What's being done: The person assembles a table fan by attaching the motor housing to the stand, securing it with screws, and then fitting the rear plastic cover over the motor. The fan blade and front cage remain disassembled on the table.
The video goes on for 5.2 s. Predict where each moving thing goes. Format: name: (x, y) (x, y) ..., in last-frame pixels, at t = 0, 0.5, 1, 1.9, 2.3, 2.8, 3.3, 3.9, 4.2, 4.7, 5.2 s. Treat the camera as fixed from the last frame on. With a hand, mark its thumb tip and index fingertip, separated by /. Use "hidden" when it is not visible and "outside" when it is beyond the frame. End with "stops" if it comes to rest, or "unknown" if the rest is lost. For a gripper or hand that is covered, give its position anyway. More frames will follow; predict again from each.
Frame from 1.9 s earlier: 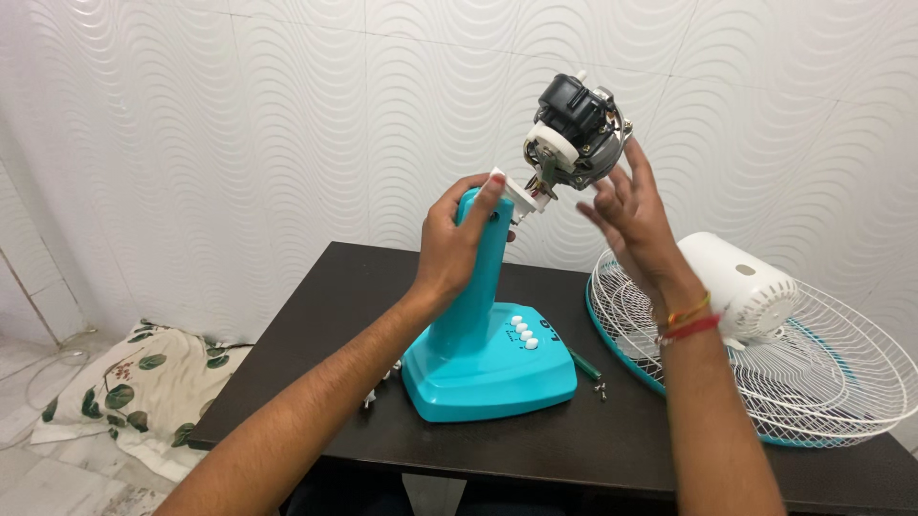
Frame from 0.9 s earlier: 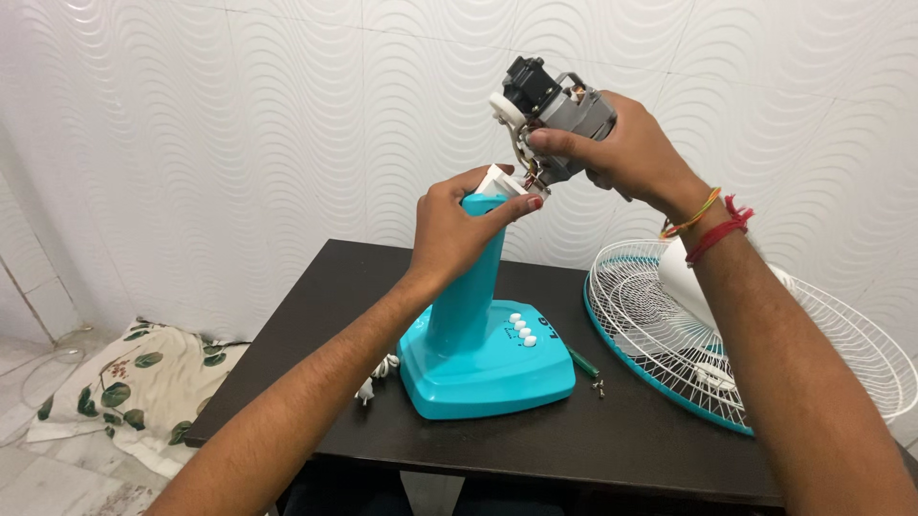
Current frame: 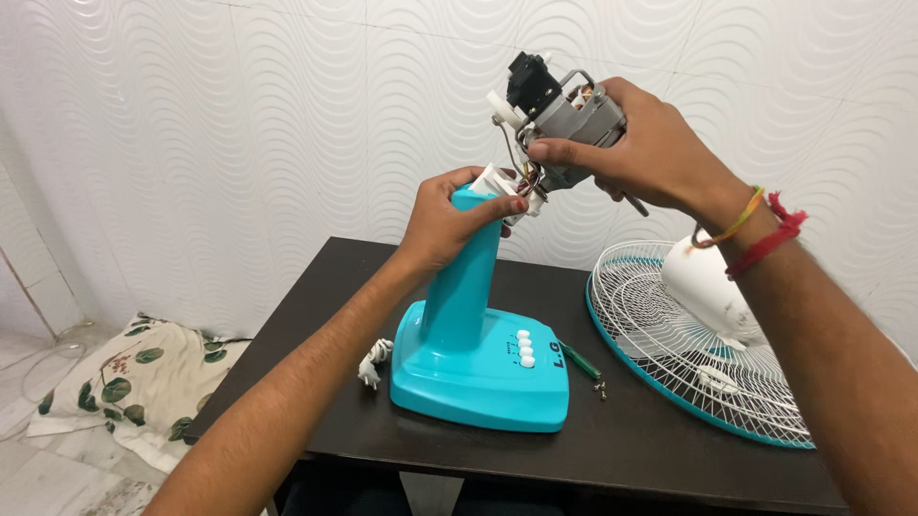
left hand: (520, 205)/(515, 190) (509, 212)/(514, 193) (517, 237)/(476, 163) (506, 251)/(484, 206) (496, 259)/(490, 217) (503, 236)/(462, 193) (497, 243)/(481, 218) (488, 250)/(484, 236) (485, 248)/(485, 233) (496, 244)/(489, 227) (483, 209)/(481, 214)
right hand: (544, 157)/(587, 127) (597, 109)/(603, 134) (624, 103)/(628, 133) (601, 141)/(607, 87) (531, 121)/(571, 90) (611, 141)/(567, 51) (529, 197)/(476, 113) (500, 200)/(425, 122) (470, 198)/(395, 114) (456, 200)/(378, 102) (462, 181)/(384, 111)

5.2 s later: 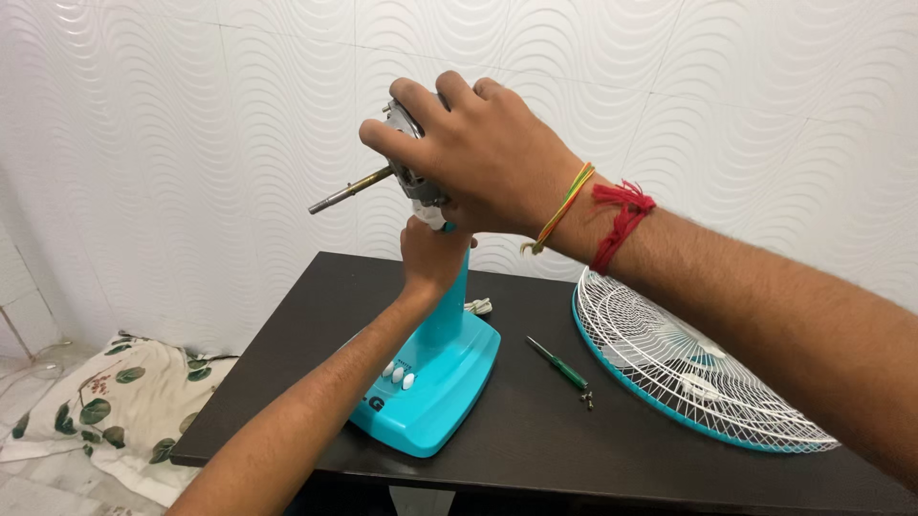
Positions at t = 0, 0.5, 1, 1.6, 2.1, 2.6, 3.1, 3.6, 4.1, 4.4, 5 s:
turquoise fan stand with motor: (446, 301) (446, 301) (450, 299) (458, 292) (460, 283) (459, 280) (453, 272) (452, 269) (451, 267) (449, 267) (453, 274)
left hand: (471, 221)/(469, 227) (487, 218)/(471, 234) (490, 214)/(476, 228) (500, 220)/(492, 229) (485, 221)/(476, 189) (492, 157)/(490, 151) (475, 168)/(481, 161) (476, 171)/(477, 164) (470, 170)/(474, 157) (471, 167)/(474, 155) (479, 166)/(484, 169)
right hand: (448, 195)/(369, 129) (445, 200)/(377, 125) (472, 180)/(424, 87) (482, 176)/(448, 71) (487, 170)/(449, 71) (495, 152)/(451, 48) (527, 153)/(510, 95) (660, 274)/(634, 253) (749, 340)/(727, 326) (719, 349)/(718, 341) (690, 357)/(706, 348)

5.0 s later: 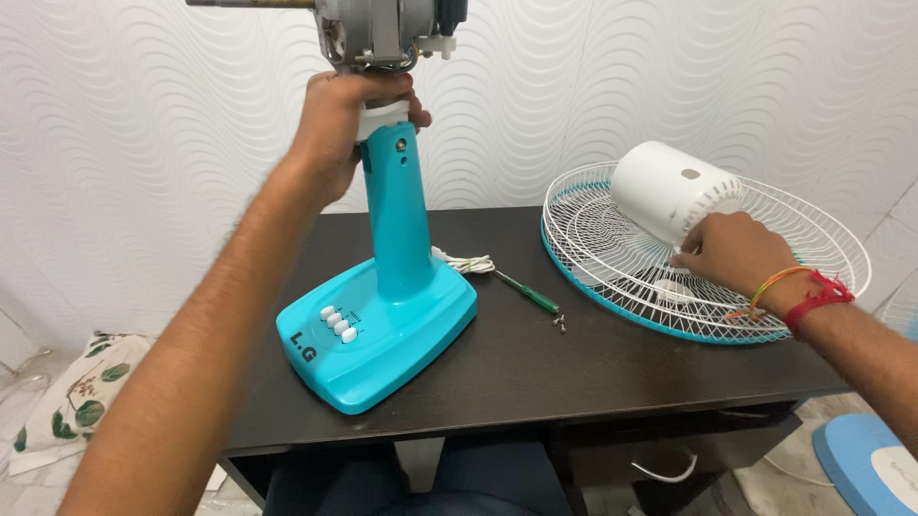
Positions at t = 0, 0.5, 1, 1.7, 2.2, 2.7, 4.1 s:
white wing knob screw: hidden hidden (676, 255) (441, 178) (423, 160) (411, 175) (405, 177)
right hand: (675, 269)/(692, 257) (679, 260)/(697, 256) (685, 270)/(696, 243) (467, 174)/(435, 171) (444, 169)/(432, 153) (426, 186)/(420, 163) (406, 181)/(409, 161)

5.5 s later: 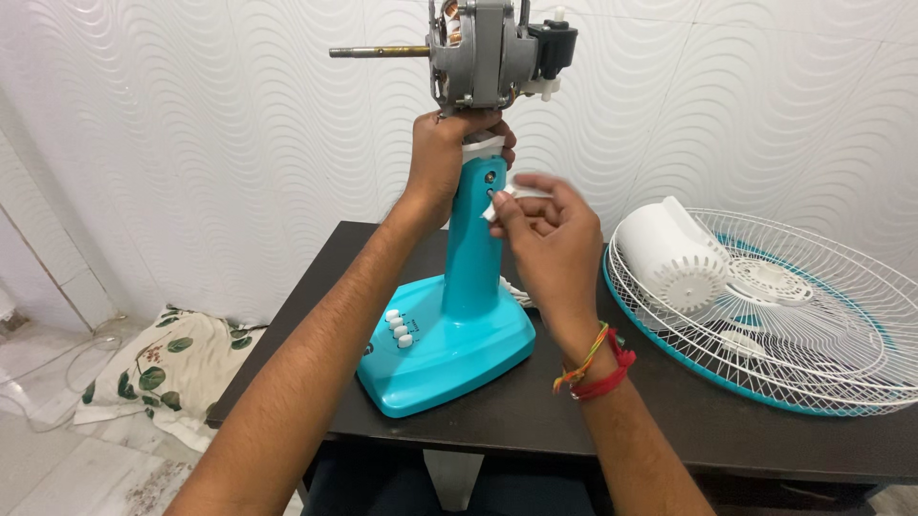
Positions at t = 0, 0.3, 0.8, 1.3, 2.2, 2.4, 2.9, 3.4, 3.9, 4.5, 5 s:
white wing knob screw: (498, 204) (489, 205) (502, 203) (499, 205) (495, 206) (495, 205) (493, 206) (491, 201) (512, 200) (568, 348) (550, 360)
right hand: (496, 196)/(508, 185) (491, 212)/(499, 190) (492, 196)/(479, 246) (492, 214)/(498, 190) (494, 209)/(498, 194) (496, 196)/(496, 219) (489, 219)/(500, 193) (487, 212)/(493, 185) (511, 189)/(508, 189) (573, 354)/(573, 341) (592, 340)/(595, 334)

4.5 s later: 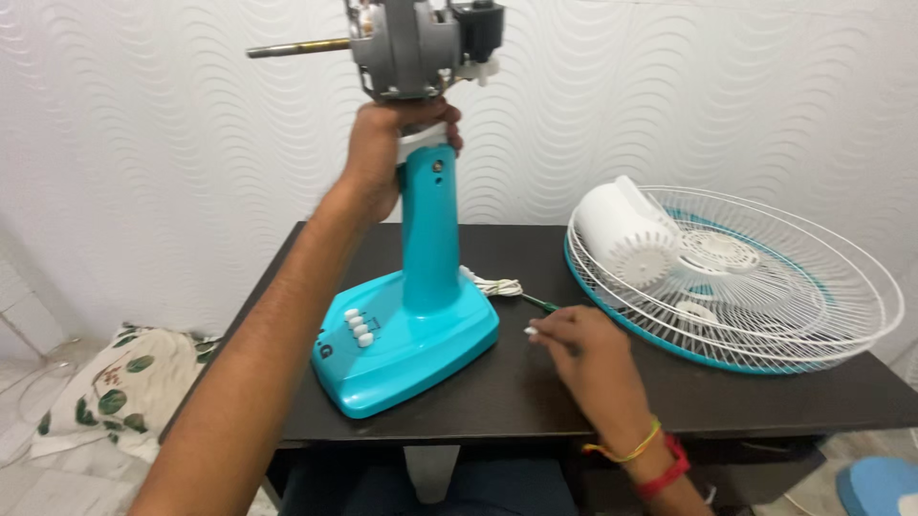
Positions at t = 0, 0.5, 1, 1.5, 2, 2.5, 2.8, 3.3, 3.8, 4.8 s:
turquoise fan stand with motor: (430, 229) (430, 231) (418, 230) (419, 226) (420, 236) (411, 233) (400, 232) (404, 232) (410, 230) (398, 235)
white wing knob screw: (532, 333) (518, 345) stops
green screwdriver: (542, 304) (562, 305) (546, 307) (634, 248) (525, 228) (505, 219) (501, 219) (496, 220) (503, 220) (489, 233)
left hand: (436, 106)/(449, 113) (430, 105)/(443, 114) (414, 105)/(428, 117) (400, 102)/(417, 118) (398, 106)/(412, 120) (399, 108)/(411, 121) (401, 108)/(409, 118) (403, 106)/(410, 114) (409, 107)/(419, 122) (393, 99)/(392, 125)
right hand: (536, 338)/(536, 325) (556, 323)/(559, 316) (548, 317)/(553, 304) (551, 263)/(565, 241) (483, 241)/(497, 228) (466, 230)/(475, 214) (439, 214)/(447, 185) (445, 232)/(460, 217) (445, 236)/(459, 226) (429, 249)/(445, 236)

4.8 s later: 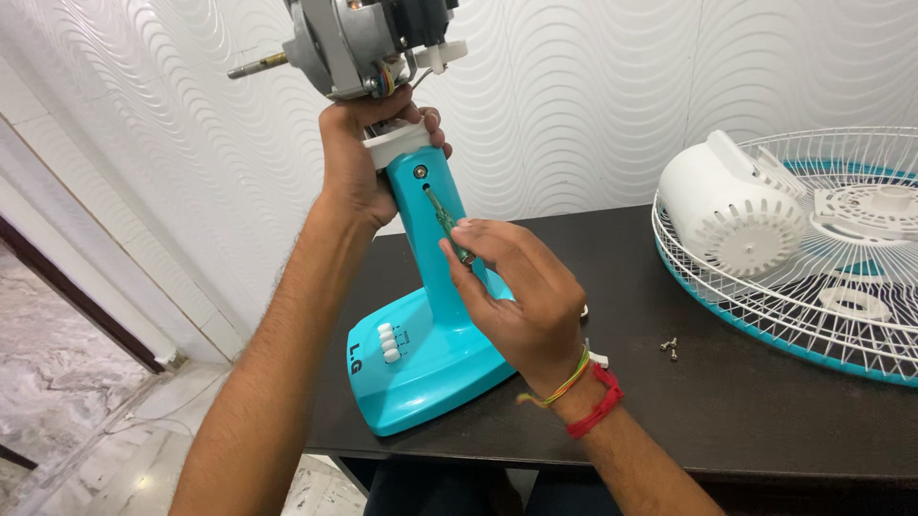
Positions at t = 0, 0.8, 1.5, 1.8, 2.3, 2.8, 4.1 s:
turquoise fan stand with motor: (430, 236) (439, 238) (422, 242) (436, 238) (438, 238) (440, 232) (448, 230)
green screwdriver: (450, 228) (455, 199) (414, 224) (452, 209) (456, 210) (627, 273) (666, 321)
right hand: (448, 251)/(459, 233) (472, 217)/(465, 196) (420, 222)/(410, 198) (458, 226)/(466, 207) (462, 229)/(470, 212) (638, 297)/(645, 275) (623, 347)/(632, 322)

